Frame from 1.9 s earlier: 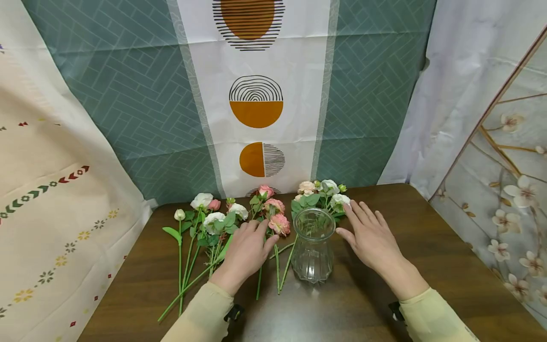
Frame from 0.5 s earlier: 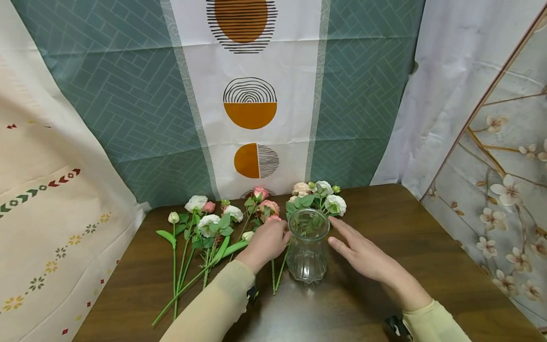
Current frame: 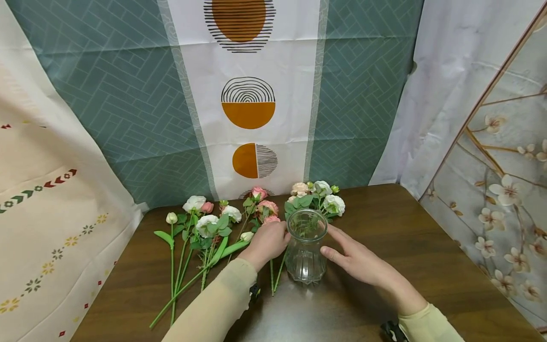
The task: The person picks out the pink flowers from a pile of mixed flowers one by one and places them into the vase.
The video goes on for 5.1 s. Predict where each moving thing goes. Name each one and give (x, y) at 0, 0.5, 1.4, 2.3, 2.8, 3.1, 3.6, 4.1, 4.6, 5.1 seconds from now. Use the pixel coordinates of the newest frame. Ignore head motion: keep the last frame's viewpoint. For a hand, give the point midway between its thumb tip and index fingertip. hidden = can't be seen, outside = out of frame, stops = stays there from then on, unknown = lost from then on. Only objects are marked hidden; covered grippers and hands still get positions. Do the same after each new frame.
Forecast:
clear glass vase: (306, 249) (306, 249) (308, 247) (322, 246) stops
pale peach flower stem: (297, 203) (297, 203) (297, 203) (297, 203) (297, 203) (297, 203) (297, 203) (300, 205) (301, 202) (295, 191)
left hand: (285, 237) (287, 234) (286, 234) (289, 237) (291, 235) (293, 235) (293, 235) (293, 236) (291, 231) (283, 224)
right hand: (319, 235) (311, 239) (302, 239) (317, 238) stops

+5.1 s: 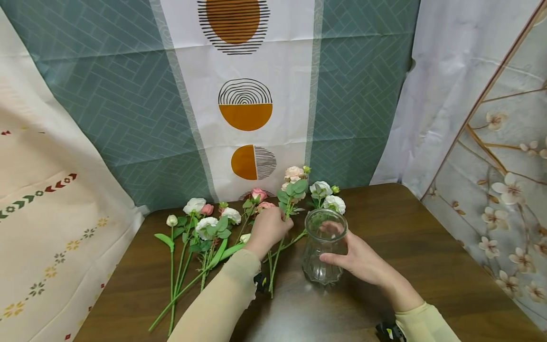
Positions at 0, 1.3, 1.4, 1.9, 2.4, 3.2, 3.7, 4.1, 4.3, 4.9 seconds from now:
pale peach flower stem: (291, 193) (280, 166) (280, 166) (276, 164) (277, 164) (283, 165) (287, 165) (292, 165) (293, 165) (298, 163)
left hand: (282, 225) (277, 204) (277, 203) (275, 201) (277, 202) (282, 203) (285, 204) (289, 205) stops
right hand: (318, 240) (319, 240) (318, 240) (330, 231) (332, 212) (302, 189) (292, 192) (293, 194) (293, 193) (294, 189)

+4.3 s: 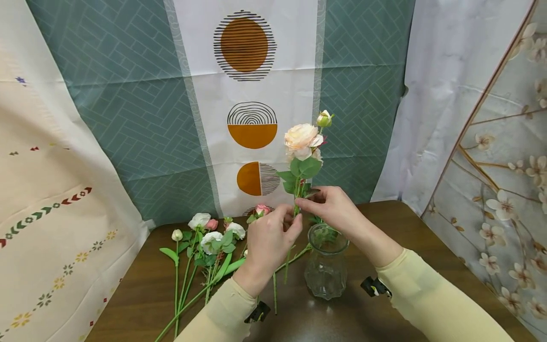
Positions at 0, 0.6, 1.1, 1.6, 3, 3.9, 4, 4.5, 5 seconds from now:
pale peach flower stem: (299, 176) (304, 174) (321, 162) (335, 150) (369, 134) (347, 162) (344, 166) (335, 178) (328, 186)
left hand: (295, 216) (295, 216) (285, 214) (281, 217) (288, 234) stops
right hand: (297, 205) (299, 201) (313, 190) (325, 175) (354, 167) (339, 185) (337, 186) (331, 199) (329, 209)

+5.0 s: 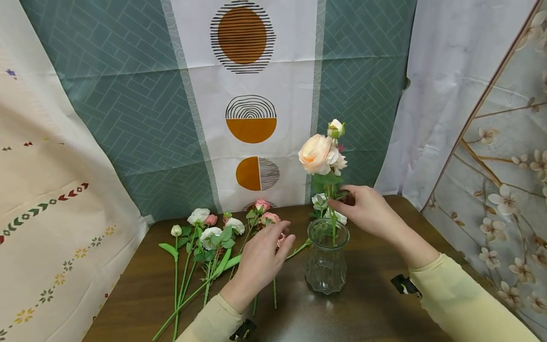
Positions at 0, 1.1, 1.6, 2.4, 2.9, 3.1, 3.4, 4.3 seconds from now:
pale peach flower stem: (328, 182) (316, 201) (310, 202) (303, 199) (301, 197) stops
left hand: (289, 231) (299, 239) (310, 246) (313, 248) (314, 248) (313, 248) (314, 248) (294, 246)
right hand: (329, 206) (321, 217) (317, 219) stops

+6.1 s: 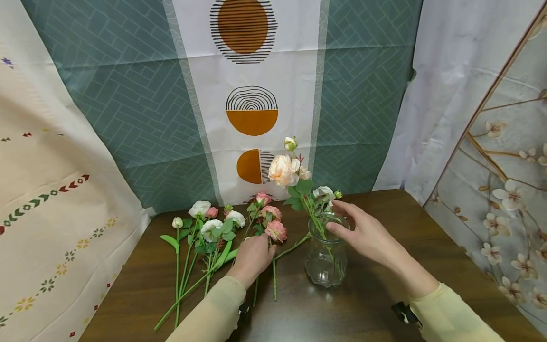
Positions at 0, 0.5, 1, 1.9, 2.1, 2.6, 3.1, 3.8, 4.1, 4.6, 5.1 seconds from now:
pink flower stem with two blooms: (273, 231) (273, 231) (273, 231) (274, 232) (274, 233) (275, 234) (276, 235) (279, 234) (280, 232) (276, 225) (273, 217)
left hand: (269, 248) (267, 253) (266, 253) (266, 253) (266, 254) (266, 254) (266, 255) (266, 253) (265, 251) (262, 244) (260, 237)
right hand: (327, 213) (329, 223) (328, 228) (323, 239) stops

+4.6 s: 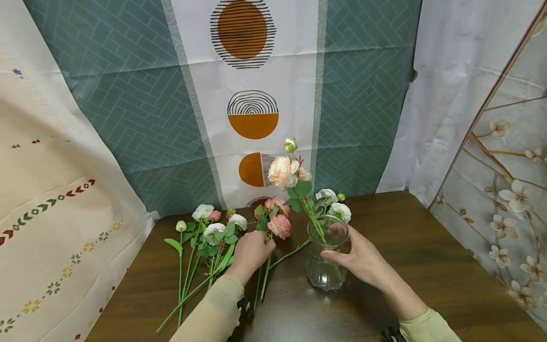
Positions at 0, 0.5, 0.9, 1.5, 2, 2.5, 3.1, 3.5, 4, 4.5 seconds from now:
pink flower stem with two blooms: (276, 228) (273, 220) (265, 212) (257, 200) (251, 192) (249, 187) (251, 185) (257, 184) (266, 186) (286, 193)
left hand: (264, 247) (261, 240) (257, 234) (252, 221) (247, 216) (246, 212) (248, 211) (254, 210) (264, 211) (282, 218)
right hand: (322, 241) (323, 241) (323, 241) (324, 241) (324, 242) (323, 241) (325, 241) (334, 236) (338, 226) (332, 219)

